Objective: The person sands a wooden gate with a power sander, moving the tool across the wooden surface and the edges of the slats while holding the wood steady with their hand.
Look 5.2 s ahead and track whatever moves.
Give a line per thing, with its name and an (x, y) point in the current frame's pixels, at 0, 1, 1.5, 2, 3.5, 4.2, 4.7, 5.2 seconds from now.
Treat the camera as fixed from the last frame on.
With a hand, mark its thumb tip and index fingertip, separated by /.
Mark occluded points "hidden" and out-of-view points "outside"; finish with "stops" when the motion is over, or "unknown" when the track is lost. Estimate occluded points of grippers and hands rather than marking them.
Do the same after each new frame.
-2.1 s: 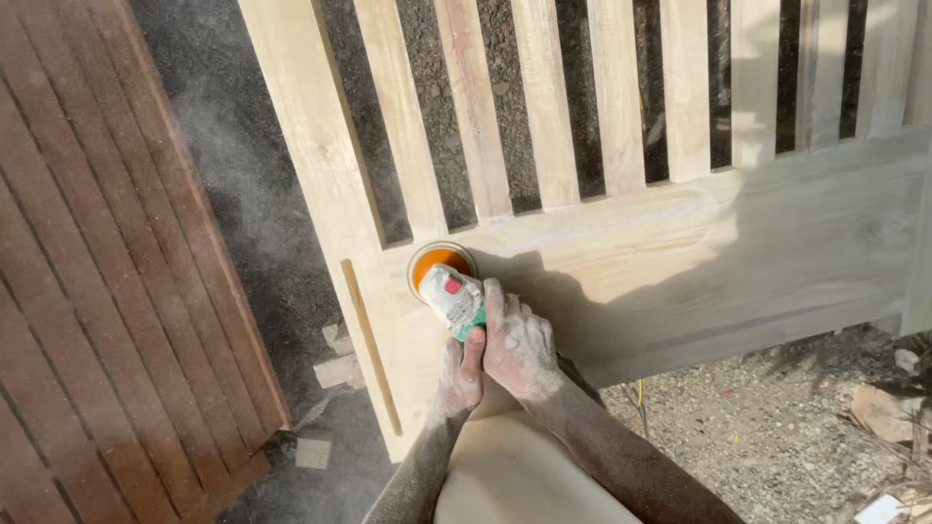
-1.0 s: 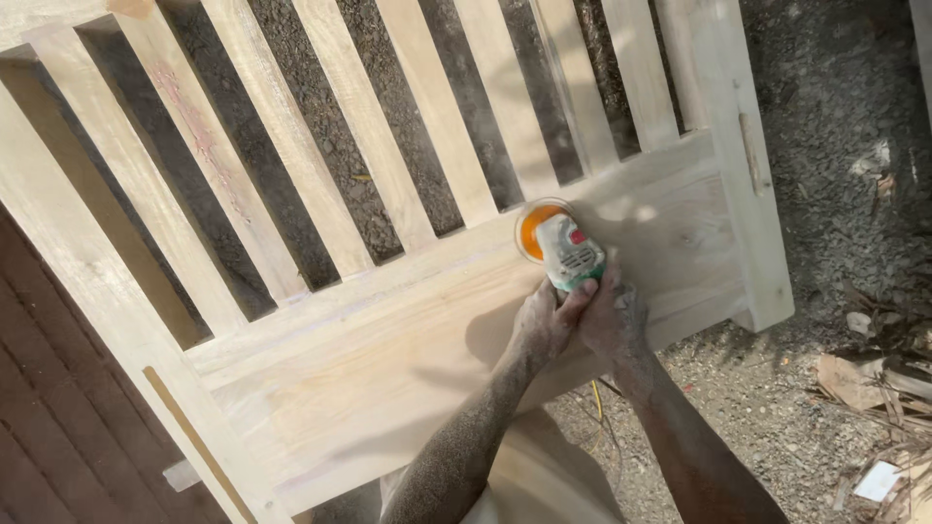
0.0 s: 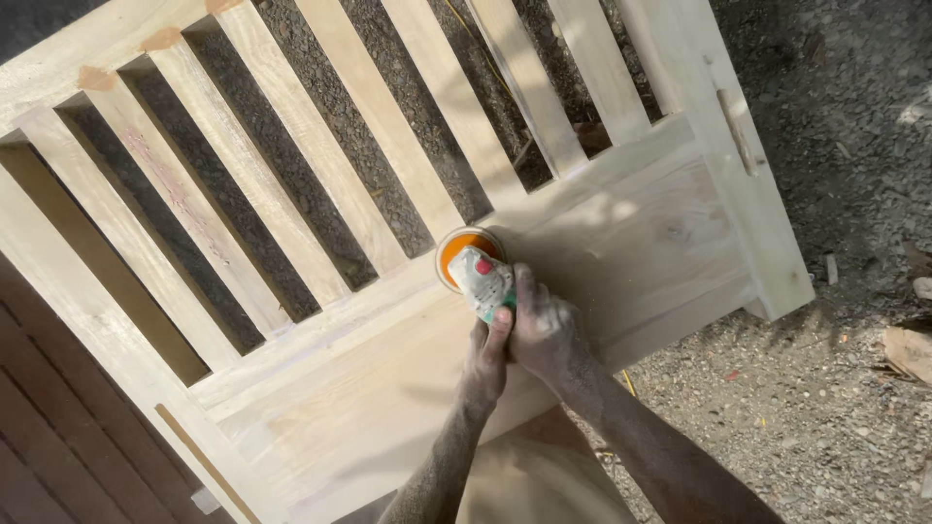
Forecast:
green and grey power sander with orange disc: (485, 284) (620, 227) (545, 262) (234, 431) (444, 315) (391, 326) (408, 320) (506, 274)
left hand: (500, 307)/(506, 285) (640, 253)/(614, 246) (545, 299)/(526, 284) (235, 461)/(278, 428) (460, 339)/(461, 321) (403, 348)/(427, 333) (424, 345)/(451, 329) (528, 296)/(536, 290)
right hand: (500, 303)/(522, 261) (606, 264)/(664, 219) (543, 297)/(593, 261) (270, 453)/(259, 400) (444, 341)/(473, 300) (407, 351)/(419, 304) (428, 340)/(445, 296) (519, 309)/(548, 259)

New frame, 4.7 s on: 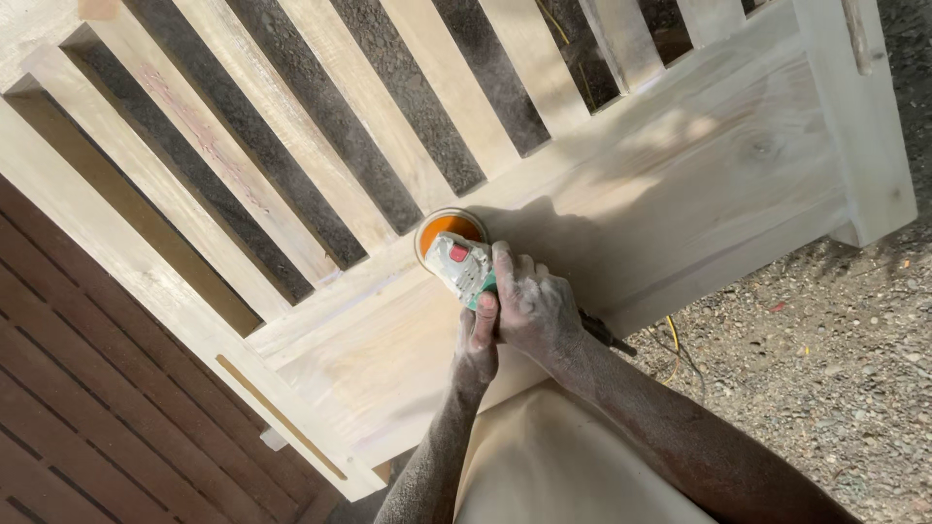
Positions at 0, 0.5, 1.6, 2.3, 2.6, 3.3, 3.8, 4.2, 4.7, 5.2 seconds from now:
green and grey power sander with orange disc: (463, 269) (569, 214) (392, 290) (514, 243) (589, 202) (761, 131) (393, 324) (484, 273) (721, 147) (489, 259)
left hand: (483, 295)/(506, 277) (600, 237)/(601, 231) (403, 320)/(430, 296) (536, 273)/(548, 264) (620, 227)/(616, 222) (793, 162)/(726, 179) (406, 353)/(428, 317) (504, 301)/(520, 275) (756, 175)/(708, 187) (502, 292)/(514, 274)
right hand: (486, 289)/(503, 242) (583, 252)/(616, 196) (413, 324)/(432, 270) (536, 273)/(558, 229) (605, 234)/(633, 195) (724, 172)/(843, 135) (417, 361)/(432, 298) (508, 302)/(528, 254) (697, 189)/(785, 147) (502, 293)/(526, 247)

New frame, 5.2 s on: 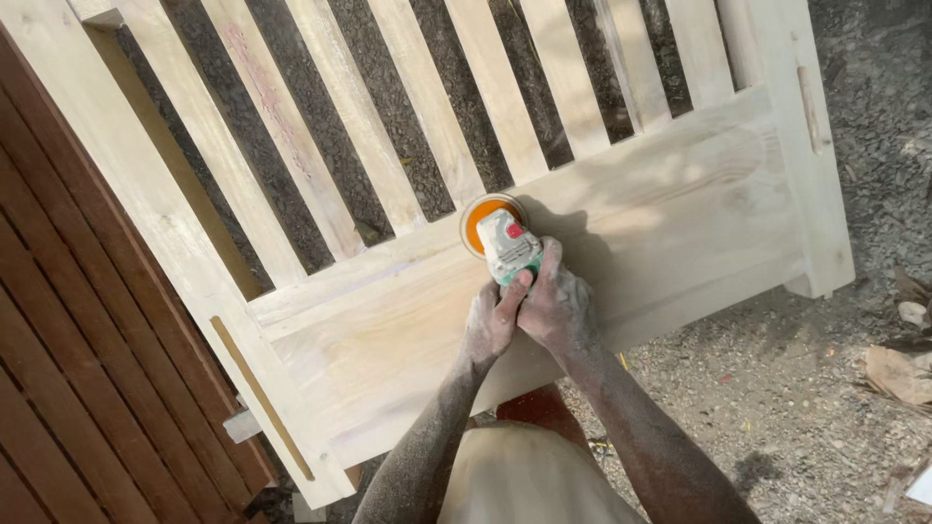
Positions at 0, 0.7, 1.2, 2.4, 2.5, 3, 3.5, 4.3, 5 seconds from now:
green and grey power sander with orange disc: (510, 249) (461, 275) (427, 299) (329, 338) (285, 357) (425, 285) (319, 338) (647, 195) (773, 166)
left hand: (524, 274)/(526, 270) (475, 300)/(481, 292) (437, 330)/(453, 325) (327, 368)/(357, 347) (291, 380)/(327, 359) (434, 318)/(446, 321) (328, 362)/(363, 351) (675, 220)/(633, 232) (461, 275)/(400, 249)
right hand: (517, 282)/(544, 243) (465, 304)/(496, 258) (445, 323)/(457, 283) (344, 367)/(360, 319) (305, 385)/(314, 330) (436, 317)/(461, 273) (340, 367)/(351, 319) (635, 230)/(692, 187) (746, 205)/(818, 179)

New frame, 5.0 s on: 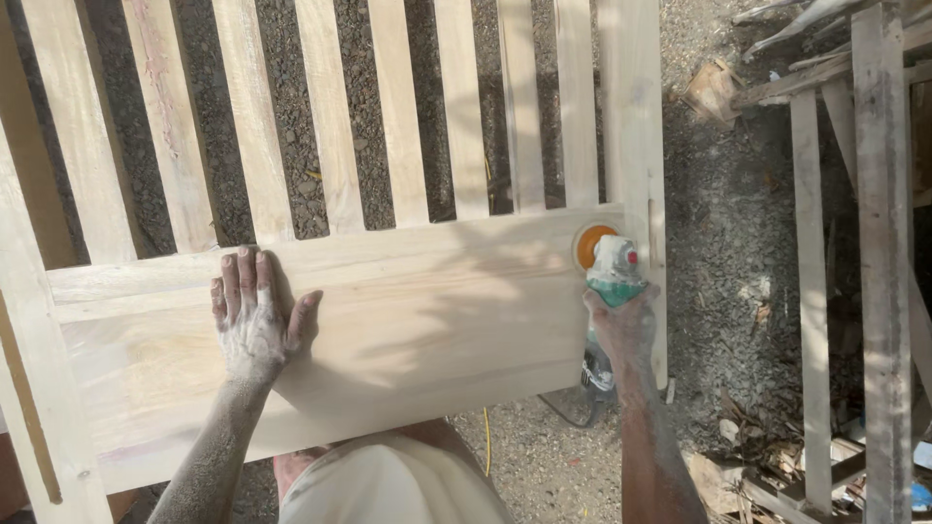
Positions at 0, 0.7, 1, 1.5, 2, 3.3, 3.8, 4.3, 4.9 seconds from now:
green and grey power sander with orange disc: (615, 271) (595, 285) (394, 314) (64, 379) (88, 371) (395, 324) (546, 293) (641, 279) (295, 320)
left hand: (314, 297)/(257, 254) (485, 368)/(463, 320) (396, 367)/(404, 346) (62, 407)/(140, 389) (87, 393)/(150, 378) (409, 354)/(415, 334) (569, 316)/(538, 310) (426, 323)/(420, 277) (226, 395)/(227, 368)
right hand: (588, 298)/(646, 292) (567, 310)/(625, 304) (373, 349)/(426, 304) (116, 409)/(119, 348) (127, 398)/(135, 343) (398, 351)/(432, 320) (536, 321)/(575, 295) (614, 303)/(669, 305) (283, 356)/(334, 317)

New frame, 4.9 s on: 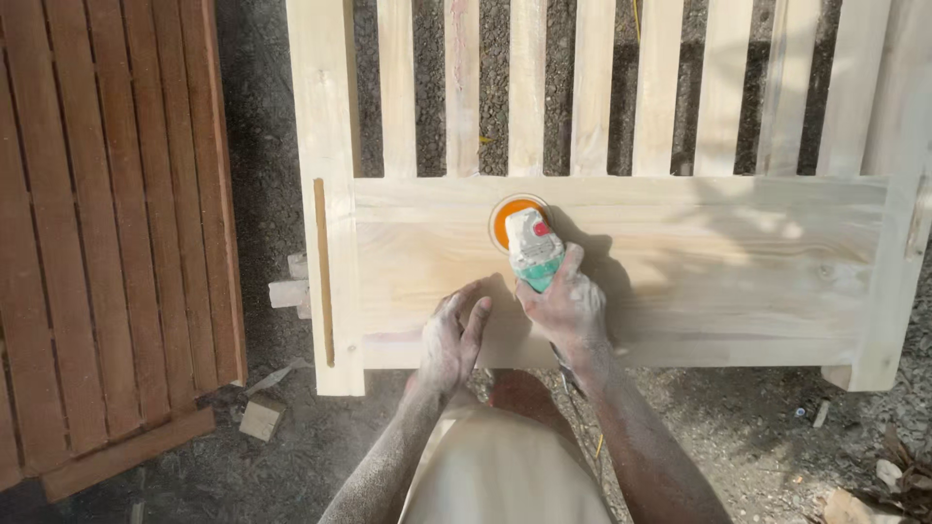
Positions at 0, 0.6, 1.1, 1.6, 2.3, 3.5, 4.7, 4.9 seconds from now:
green and grey power sander with orange disc: (534, 249) (417, 274) (338, 274) (350, 277) (328, 353) (376, 329) (665, 272) (746, 281)
left hand: (481, 302)/(469, 283) (433, 292)/(444, 281) (337, 288)/(365, 277) (360, 287)/(393, 274) (350, 374)/(349, 342) (366, 351)/(373, 322) (695, 291)/(671, 278) (732, 315)/(698, 300)
right hand: (522, 279)/(568, 252) (441, 300)/(456, 265) (371, 300)/(382, 259) (392, 297)/(393, 261) (373, 375)/(371, 324) (406, 354)/(418, 307) (646, 297)/(690, 282) (716, 308)/(789, 291)

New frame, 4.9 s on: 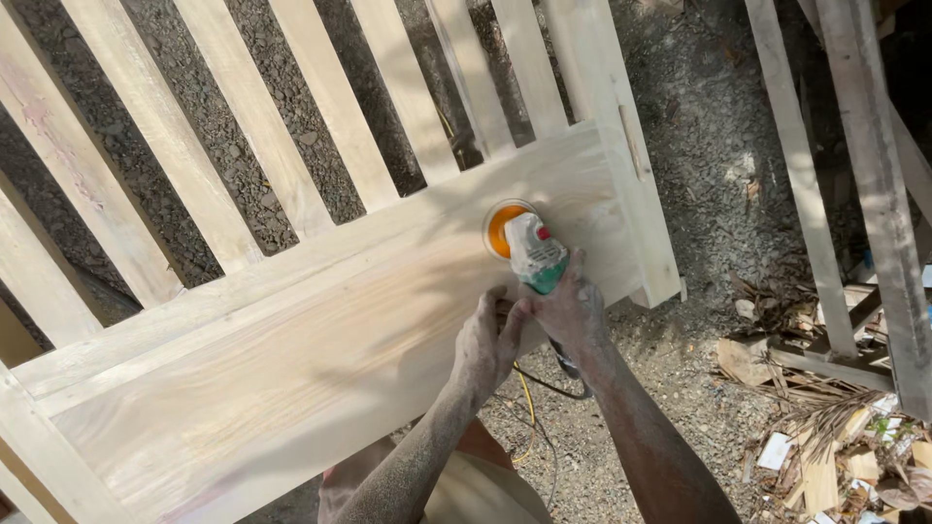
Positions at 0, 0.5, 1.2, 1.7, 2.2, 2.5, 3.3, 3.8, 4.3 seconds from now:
green and grey power sander with orange disc: (537, 253) (633, 226) (613, 236) (468, 303) (144, 452) (263, 375) (373, 337) (467, 287) (293, 384)
left hand: (522, 306)/(500, 295) (306, 324)/(218, 301) (370, 321)/(293, 299) (451, 371)/(443, 349) (144, 485)/(193, 438) (279, 394)/(308, 382) (385, 364)/(396, 350) (488, 307)/(482, 300) (306, 407)/(328, 377)
right hand: (524, 290)/(575, 248) (609, 252)/(662, 237) (595, 267)/(647, 244) (449, 341)/(500, 292) (213, 478)/(197, 410) (291, 401)/(303, 350) (392, 377)/(411, 317) (474, 316)/(498, 281) (335, 413)/(338, 352)

